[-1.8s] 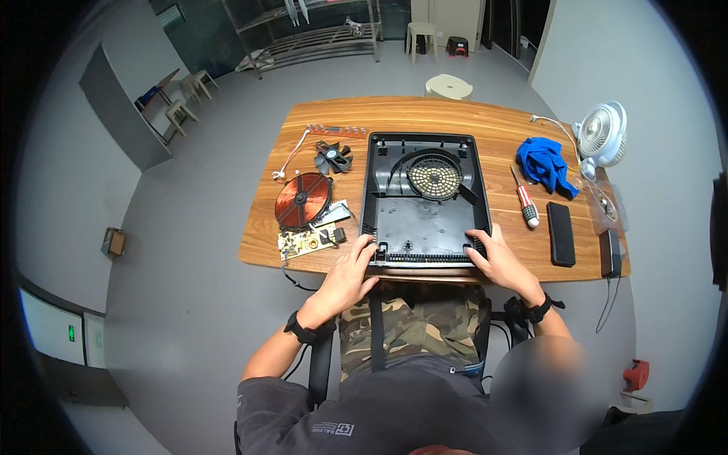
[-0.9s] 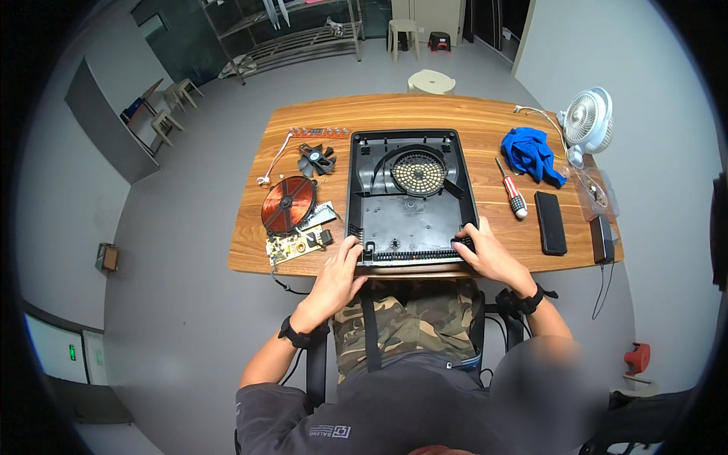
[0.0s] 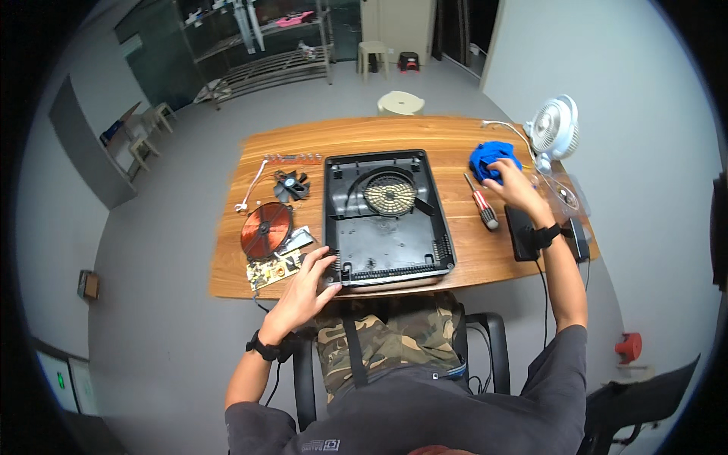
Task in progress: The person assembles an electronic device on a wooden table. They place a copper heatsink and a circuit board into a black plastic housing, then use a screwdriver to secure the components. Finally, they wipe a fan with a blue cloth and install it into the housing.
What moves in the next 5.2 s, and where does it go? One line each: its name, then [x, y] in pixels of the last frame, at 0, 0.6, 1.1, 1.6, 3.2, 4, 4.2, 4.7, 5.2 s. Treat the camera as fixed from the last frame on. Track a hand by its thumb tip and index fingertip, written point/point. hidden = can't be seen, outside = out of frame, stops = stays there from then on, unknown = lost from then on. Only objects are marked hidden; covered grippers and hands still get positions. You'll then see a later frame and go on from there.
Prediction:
round copper coil: [265, 230] [269, 229] [272, 227] [271, 226] [282, 195] [383, 159] [394, 171] [386, 184] [386, 190]
main circuit board: [276, 267] [276, 267] [276, 267] [276, 267] [277, 260] [380, 232] [392, 238] [391, 243] [388, 244]
left hand: [339, 289]/[334, 259] [270, 257]/[253, 224] [279, 263]/[261, 220] [272, 264]/[249, 228] [269, 276]/[261, 253] [357, 251]/[354, 222] [371, 251]/[369, 226] [372, 255]/[367, 232] [367, 260]/[369, 234]
right hand: [486, 182]/[492, 166] [486, 188]/[488, 180] [407, 152]/[413, 150] [292, 200]/[308, 203] [302, 179]/[303, 181] [413, 149]/[410, 149] [423, 161]/[420, 163] [413, 175]/[409, 175] [412, 183]/[410, 183]

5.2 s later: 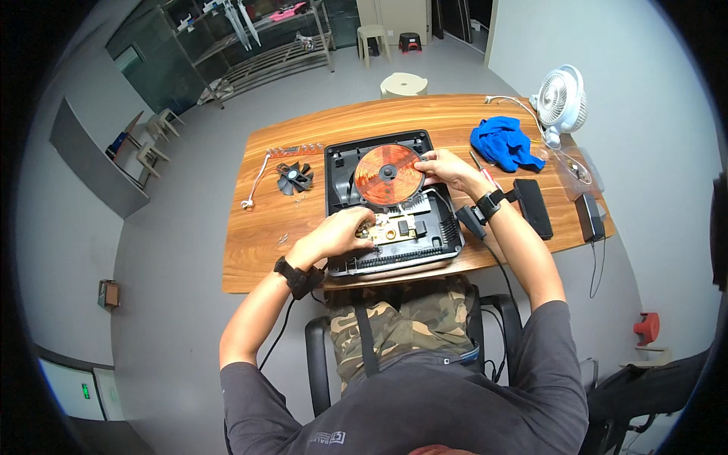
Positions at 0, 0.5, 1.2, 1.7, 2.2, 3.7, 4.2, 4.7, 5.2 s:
left hand: [372, 247]/[372, 220] [344, 241]/[350, 219] [344, 245]/[348, 221] [348, 236]/[350, 225] [350, 235]/[351, 223] [349, 237]/[345, 230] stops
right hand: [414, 165]/[412, 165] [412, 170]/[417, 158] [429, 207]/[432, 193] [430, 238]/[428, 219] stops

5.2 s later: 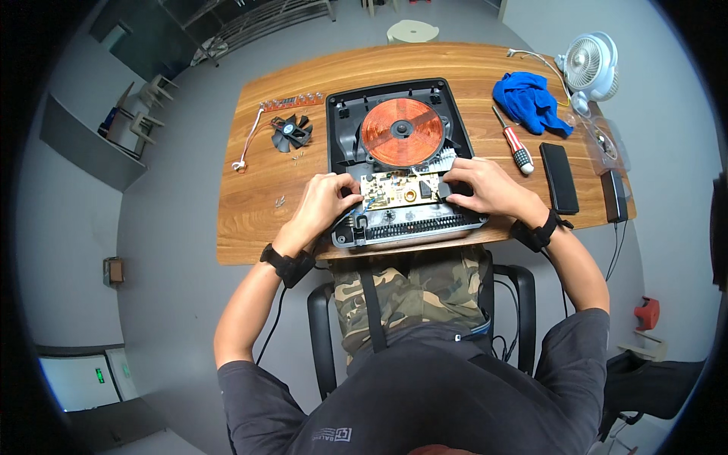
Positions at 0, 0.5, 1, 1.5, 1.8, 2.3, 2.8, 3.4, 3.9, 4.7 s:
left hand: [359, 199]/[354, 190] [357, 199]/[352, 192] [357, 201]/[352, 192] [359, 200]/[354, 192] [360, 199]/[353, 191] [359, 201]/[353, 191] [357, 203]/[355, 192] [322, 193]/[320, 187] [272, 208]/[268, 202] [301, 164]/[296, 160]
right hand: [453, 199]/[450, 182] [452, 200]/[449, 183] [451, 200]/[449, 183] [451, 199]/[451, 183] [452, 198]/[451, 184] [451, 199]/[452, 184] [452, 199]/[452, 184] [458, 176]/[457, 159] [513, 158]/[513, 132] [516, 156]/[510, 129]

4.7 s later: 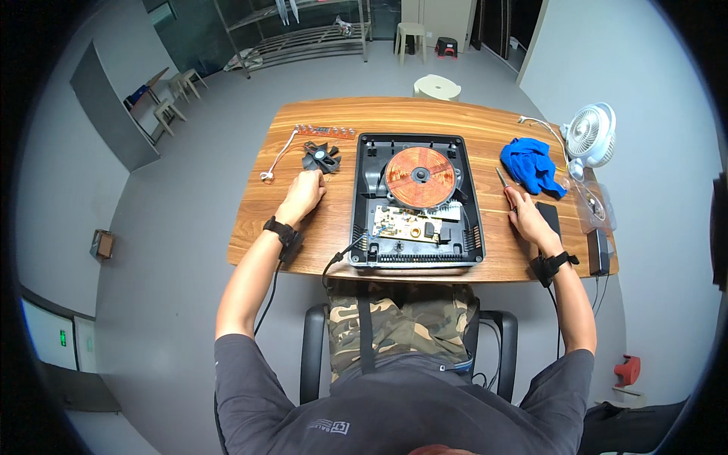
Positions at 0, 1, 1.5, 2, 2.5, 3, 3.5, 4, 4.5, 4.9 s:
red and white screwdriver: [510, 195] [442, 185] [423, 198] [426, 200] [426, 201] [434, 207] [443, 200] [441, 200] [421, 195] [416, 193]
small metal screw: hidden hidden [365, 189] [368, 188] [369, 191] [375, 202] [374, 194] [381, 208] [378, 214] [381, 217]
left hand: [323, 189]/[319, 184] [333, 197]/[334, 194] [364, 192]/[367, 181] [367, 191]/[369, 181] [368, 192]/[369, 181] [370, 204]/[372, 194] [362, 221]/[367, 197] [369, 236]/[379, 209] [372, 239]/[380, 211] [371, 242]/[384, 210]
right hand: [513, 212]/[511, 187] [459, 203]/[448, 176] [443, 217]/[429, 189] [444, 218]/[432, 188] [444, 220]/[431, 191] [451, 223]/[436, 196] [463, 213]/[452, 192] [462, 208]/[454, 189] [434, 201]/[430, 174] [422, 200]/[423, 168]

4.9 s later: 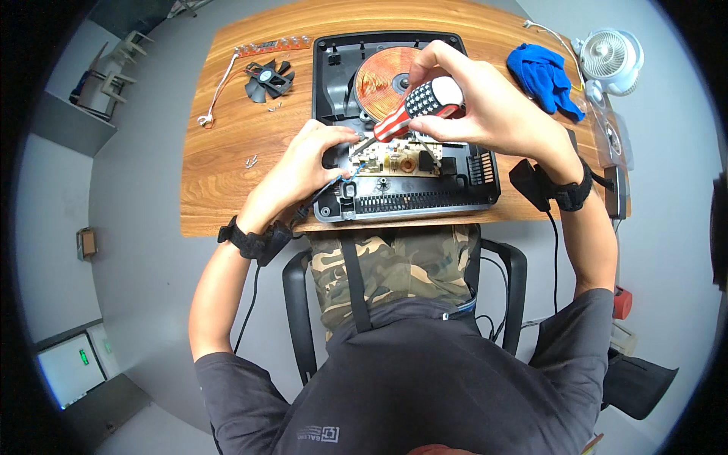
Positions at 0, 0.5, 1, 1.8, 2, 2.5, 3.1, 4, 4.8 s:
red and white screwdriver: [405, 118] [392, 128] [384, 136] [365, 136] [364, 136] [367, 134] [371, 133] [378, 128] [369, 133]
small metal screw: [351, 156] [345, 163] [344, 169] hidden hidden hidden hidden hidden hidden
right hand: [415, 125]/[412, 77] [407, 141]/[408, 89] [400, 150]/[398, 104] [374, 149]/[374, 104] [374, 149]/[374, 103] [375, 145]/[376, 98] [377, 137]/[381, 91] [387, 128]/[388, 84] [378, 142]/[375, 91]

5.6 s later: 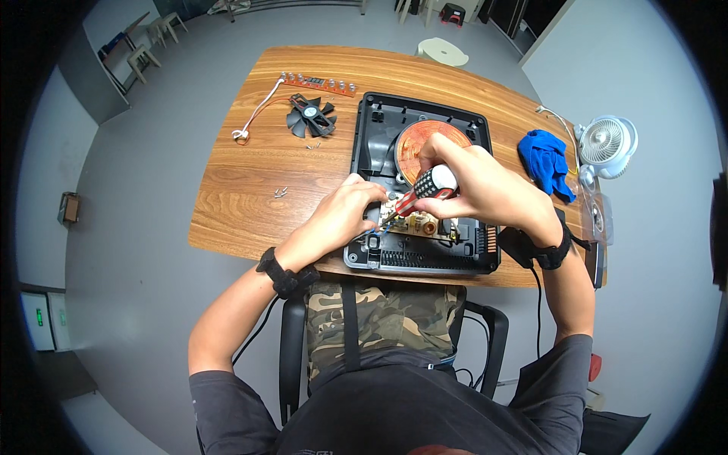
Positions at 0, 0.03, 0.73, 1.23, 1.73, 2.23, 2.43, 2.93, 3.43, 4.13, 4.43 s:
red and white screwdriver: [415, 199] [415, 199] [415, 199] [414, 200] [403, 202] [397, 207] [398, 198] [398, 198] [400, 202] [396, 213] hidden
right hand: [420, 210]/[427, 167] [421, 210]/[427, 166] [419, 209]/[428, 166] [418, 211]/[427, 169] [396, 222]/[412, 186] [387, 192]/[411, 180] [399, 191]/[419, 172] [398, 185]/[405, 158] [383, 197]/[398, 173] [385, 201]/[396, 175] [390, 190]/[397, 168]

